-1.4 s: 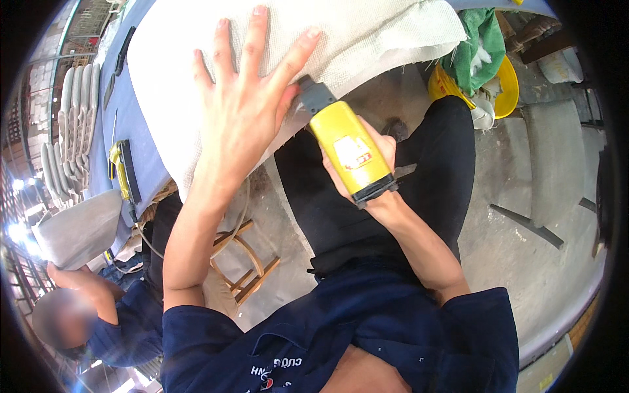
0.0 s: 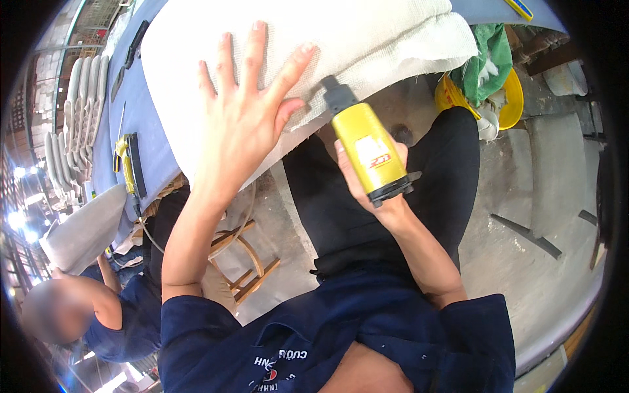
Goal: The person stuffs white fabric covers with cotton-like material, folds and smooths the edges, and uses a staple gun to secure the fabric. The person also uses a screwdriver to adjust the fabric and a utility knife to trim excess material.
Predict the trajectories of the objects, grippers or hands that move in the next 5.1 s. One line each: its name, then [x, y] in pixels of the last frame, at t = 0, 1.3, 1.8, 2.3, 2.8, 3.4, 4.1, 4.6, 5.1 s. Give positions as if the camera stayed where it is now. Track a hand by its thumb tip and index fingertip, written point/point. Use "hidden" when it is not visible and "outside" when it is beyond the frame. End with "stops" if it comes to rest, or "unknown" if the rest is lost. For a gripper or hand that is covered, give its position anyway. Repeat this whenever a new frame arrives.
white fabric-covered seat cushion: [285, 59] [261, 40] [223, 58] [222, 42] [205, 69] [210, 79] [200, 81] [210, 71] [224, 55]
yellow pneumatic staple gun: [368, 145] [511, 46] outside stops
left hand: [296, 97]/[315, 51] [304, 127]/[284, 70] [208, 168]/[167, 157] [265, 150]/[236, 132] [261, 150]/[269, 161] [272, 167]/[270, 180] [310, 171]/[303, 162] [248, 107]/[216, 79] [257, 106]/[228, 78]
right hand: [336, 154]/[347, 126] [470, 55]/[481, 43] [381, 41]/outside [328, 99]/[274, 33] [264, 124]/[216, 107] [294, 148]/[292, 147] [253, 142]/[263, 127] [244, 139]/[257, 128] [282, 135]/[261, 111]

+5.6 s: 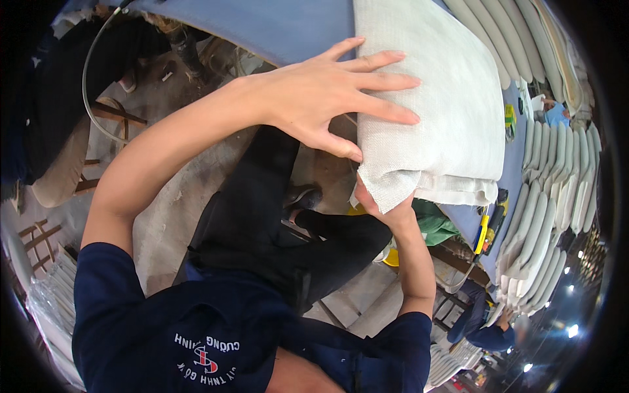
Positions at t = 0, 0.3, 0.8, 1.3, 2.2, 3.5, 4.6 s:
white fabric-covered seat cushion: [430, 103] [443, 113] [438, 120] [449, 123] [431, 174] [414, 180] [460, 125]
yellow pneumatic staple gun: [497, 216] [497, 216] [497, 216] [497, 216] [522, 246] [357, 234] [500, 228]
left hand: [348, 146]/[407, 124] [352, 150]/[414, 126] [353, 161]/[418, 139] [374, 173]/[412, 129] [377, 164]/[425, 132] [387, 153]/[433, 138] [363, 153]/[399, 126]
right hand: [355, 180]/[367, 150] [355, 186]/[370, 154] [352, 198]/[370, 160] [402, 193]/[410, 192] [515, 247]/[519, 240] [348, 215]/[366, 202] [503, 219]/[505, 215]

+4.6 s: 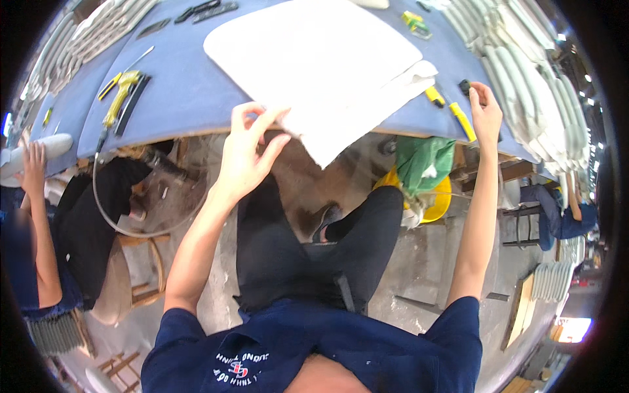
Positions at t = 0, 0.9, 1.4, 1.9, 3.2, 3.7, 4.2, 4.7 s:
white fabric-covered seat cushion: [319, 64] [316, 88] [321, 83] [326, 79] [320, 86] [320, 86] [321, 86] [330, 77]
yellow pneumatic staple gun: [477, 103] [476, 105] [476, 105] [476, 105] [321, 195] [321, 189] [321, 187] [478, 133]
left hand: [280, 139]/[282, 104] [296, 145]/[289, 92] [296, 142]/[290, 95] [288, 140]/[284, 97] [288, 141]/[293, 93] [284, 141]/[290, 92] [286, 142]/[294, 92] [276, 131]/[303, 89]
right hand: [468, 93]/[469, 88] [304, 149]/[294, 152] [301, 147]/[291, 144] [386, 128]/[390, 125] [303, 202]/[311, 181] [304, 194]/[311, 173] [303, 191]/[313, 174] [459, 137]/[466, 129]

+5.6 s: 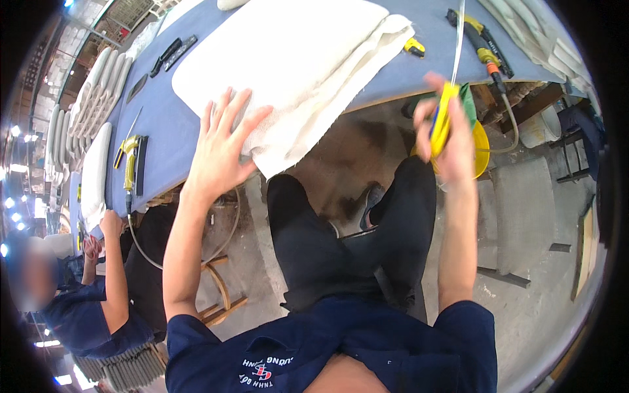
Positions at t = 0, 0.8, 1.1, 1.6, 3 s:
yellow and blue screwdriver: [450, 93] [337, 188] [336, 190] [341, 189] [320, 183]
left hand: [251, 153]/[271, 109] [285, 146]/[304, 113] [282, 143]/[306, 113] [280, 141]/[305, 112] [279, 150]/[309, 112]
right hand: [445, 97]/[422, 87] [343, 207]/[340, 205] [342, 208]/[340, 206] [344, 209]/[350, 201] [315, 198]/[321, 202]

